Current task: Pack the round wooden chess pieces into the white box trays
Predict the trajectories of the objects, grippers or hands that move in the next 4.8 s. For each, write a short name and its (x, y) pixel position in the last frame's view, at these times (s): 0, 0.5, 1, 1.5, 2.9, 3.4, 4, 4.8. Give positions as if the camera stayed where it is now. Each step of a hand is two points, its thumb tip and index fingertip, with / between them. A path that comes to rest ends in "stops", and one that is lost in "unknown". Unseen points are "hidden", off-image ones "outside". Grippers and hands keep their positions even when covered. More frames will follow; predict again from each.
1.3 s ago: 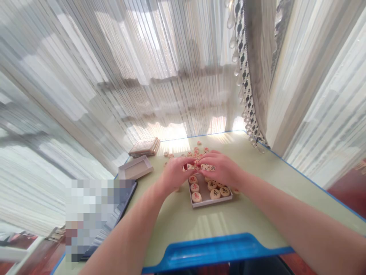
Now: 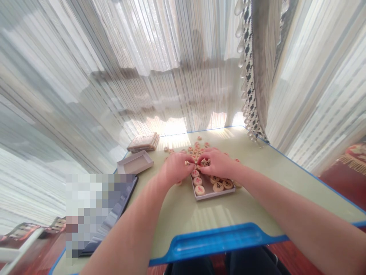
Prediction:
left hand: (192, 165)/(195, 165) (193, 164)/(194, 165) (193, 164)/(194, 166) (191, 162)/(192, 166) (190, 161)/(192, 164) (178, 158)/(183, 155) (178, 160)/(187, 157) (178, 163)/(188, 158)
right hand: (200, 168)/(198, 166) (201, 171)/(200, 170) (203, 170)/(203, 171) (202, 169)/(202, 171) (202, 168)/(206, 173) (217, 150)/(217, 149) (221, 153)/(216, 153) (223, 152)/(217, 151)

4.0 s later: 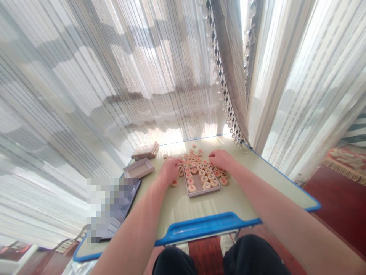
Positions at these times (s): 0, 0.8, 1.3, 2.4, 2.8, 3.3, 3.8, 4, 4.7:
left hand: (175, 165)/(183, 162) (175, 167)/(184, 163) (177, 164)/(185, 162) (181, 163)/(187, 160) (185, 159)/(186, 165) (186, 160)/(185, 169) (180, 156)/(186, 162) (180, 156)/(185, 163) (185, 159)/(185, 169)
right hand: (212, 158)/(209, 158) (214, 157)/(209, 157) (215, 158)/(208, 156) (215, 155)/(210, 154) (214, 160)/(212, 161) (212, 160)/(207, 158) (204, 155)/(202, 159) (200, 154)/(199, 160) (203, 154)/(202, 161)

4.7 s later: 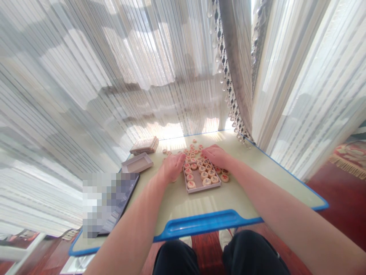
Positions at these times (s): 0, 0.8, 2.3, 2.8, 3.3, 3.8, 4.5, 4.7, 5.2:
round wooden chess piece: hidden (206, 150) (192, 163) (193, 165) stops
left hand: (184, 154)/(184, 164) (187, 155)/(185, 166) (181, 163)/(188, 162) (181, 163)/(188, 163) (185, 160)/(191, 159) (187, 167)/(197, 170) (185, 166)/(196, 168) (186, 167)/(197, 169) (187, 165)/(196, 166)
right hand: (203, 149)/(201, 157) (205, 153)/(205, 152) (193, 166)/(191, 164) (195, 164)/(192, 163) (197, 153)/(194, 160) (199, 151)/(199, 158) stops

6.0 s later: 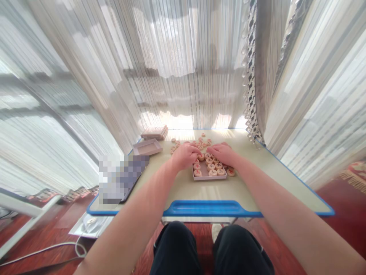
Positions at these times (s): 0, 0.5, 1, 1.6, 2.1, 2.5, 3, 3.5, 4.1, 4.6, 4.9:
left hand: (193, 154)/(202, 157) (192, 152)/(199, 155) (196, 139)/(198, 145) (202, 146)/(202, 147) (194, 144)/(194, 148) (196, 147)/(195, 152) (196, 148)/(195, 153) (198, 149)/(196, 153) (198, 150)/(197, 154) (186, 142)/(187, 144) (186, 143)/(187, 147)
right hand: (208, 148)/(207, 153) (207, 147)/(205, 152) (204, 150)/(199, 145) (203, 151)/(200, 144) (203, 160)/(203, 157) (202, 164)/(202, 161) (205, 166)/(202, 166) (204, 164)/(202, 164) (203, 162)/(202, 162) unknown

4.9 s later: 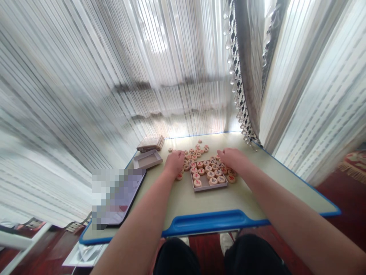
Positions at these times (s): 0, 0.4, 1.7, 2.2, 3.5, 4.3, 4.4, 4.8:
round wooden chess piece: hidden hidden hidden (218, 154) (200, 166) stops
left hand: (183, 151)/(185, 155) (183, 152)/(187, 152) (186, 158)/(192, 155) (187, 160)/(194, 157) (187, 159)/(194, 155) (187, 159)/(194, 157) stops
right hand: (218, 151)/(222, 157) (219, 151)/(221, 153) (221, 151)/(216, 149) (219, 153)/(218, 152) (202, 169)/(199, 168) stops

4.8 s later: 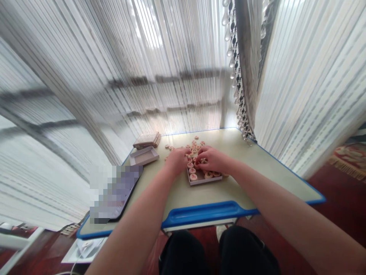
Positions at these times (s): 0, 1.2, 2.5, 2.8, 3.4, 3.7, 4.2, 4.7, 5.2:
round wooden chess piece: hidden (215, 153) (197, 160) (196, 164) (196, 165) (197, 166) (197, 167) stops
right hand: (197, 166)/(195, 165) (216, 153)/(213, 151) (198, 164)/(198, 160) (197, 169)/(197, 165) (199, 169)/(199, 166) (200, 170)/(199, 169) (202, 174)/(199, 172) stops

